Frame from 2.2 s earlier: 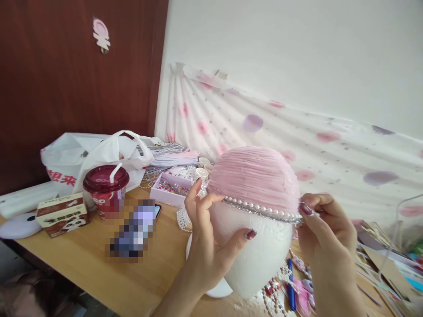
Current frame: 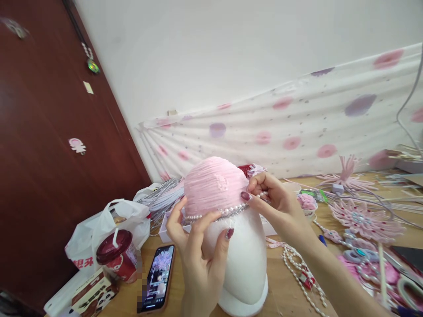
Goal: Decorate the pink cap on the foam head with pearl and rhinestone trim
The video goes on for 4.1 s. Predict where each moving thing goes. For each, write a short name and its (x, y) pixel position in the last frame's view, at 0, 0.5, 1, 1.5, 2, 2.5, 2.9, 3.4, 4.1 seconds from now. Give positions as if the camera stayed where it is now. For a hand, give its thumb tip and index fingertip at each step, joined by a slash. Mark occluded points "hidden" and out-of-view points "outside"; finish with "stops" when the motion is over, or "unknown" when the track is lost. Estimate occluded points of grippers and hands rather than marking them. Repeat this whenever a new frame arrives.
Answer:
white foam head with pink cap: (226, 231) (226, 229) (225, 230) (225, 230) (225, 230) (225, 230) (225, 230) (221, 223) (215, 221)
string of white pearls: (241, 207) (242, 206) (246, 204) (246, 204) (243, 203) (246, 202) (251, 203) (235, 207) (231, 208)
left hand: (221, 227)/(218, 215) (221, 228)/(219, 216) (189, 240)/(187, 252) (208, 240)/(209, 248) (118, 256)/(128, 286) (181, 255)/(185, 238) (180, 244)/(186, 252) (208, 239)/(184, 217) (207, 236)/(168, 216)
right hand: (243, 191)/(248, 193) (243, 191)/(249, 194) (246, 190)/(253, 191) (245, 190)/(253, 191) (245, 192)/(253, 191) (245, 190)/(253, 190) (247, 192)/(257, 188) (249, 192)/(257, 191) (252, 191)/(257, 191)

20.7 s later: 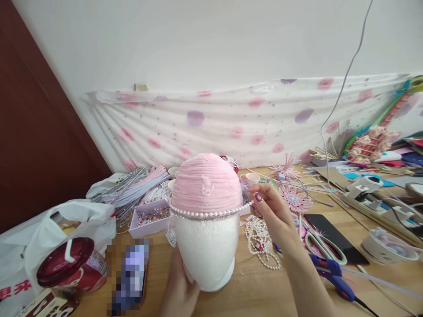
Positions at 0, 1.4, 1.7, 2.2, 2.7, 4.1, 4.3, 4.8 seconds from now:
white foam head with pink cap: (206, 220) (203, 210) (204, 206) (203, 206) (205, 209) (208, 208) stops
string of white pearls: (243, 207) (225, 202) (222, 193) (214, 200) (232, 205) (223, 208) stops
left hand: (188, 262)/(177, 239) (200, 229)/(164, 198) (199, 223)/(164, 194) (199, 222)/(165, 194) (193, 214)/(159, 178) (200, 204)/(215, 155) (198, 204)/(215, 155) (199, 205)/(218, 156)
right hand: (255, 194)/(248, 192) (239, 197)/(240, 203) (239, 184)/(244, 198) (228, 191)/(236, 198) (236, 195)/(238, 200) stops

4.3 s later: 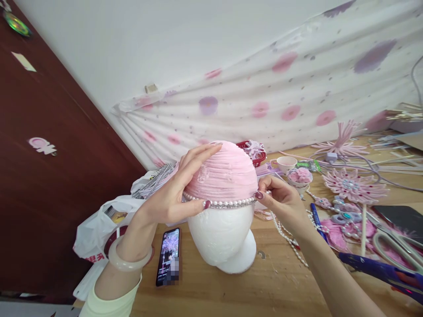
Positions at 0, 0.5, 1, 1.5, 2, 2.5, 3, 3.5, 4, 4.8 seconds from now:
white foam head with pink cap: (221, 206) (221, 206) (222, 206) (224, 206) (226, 207) (225, 207) (226, 207) (226, 207) (229, 209) (230, 208)
left hand: (208, 203)/(222, 147) (209, 204)/(225, 147) (212, 203)/(227, 150) (216, 202)/(230, 149) (220, 202)/(234, 149) (222, 200)/(232, 153) (226, 200)/(231, 157) (232, 197)/(233, 160) (238, 196)/(233, 162) (244, 190)/(228, 163)

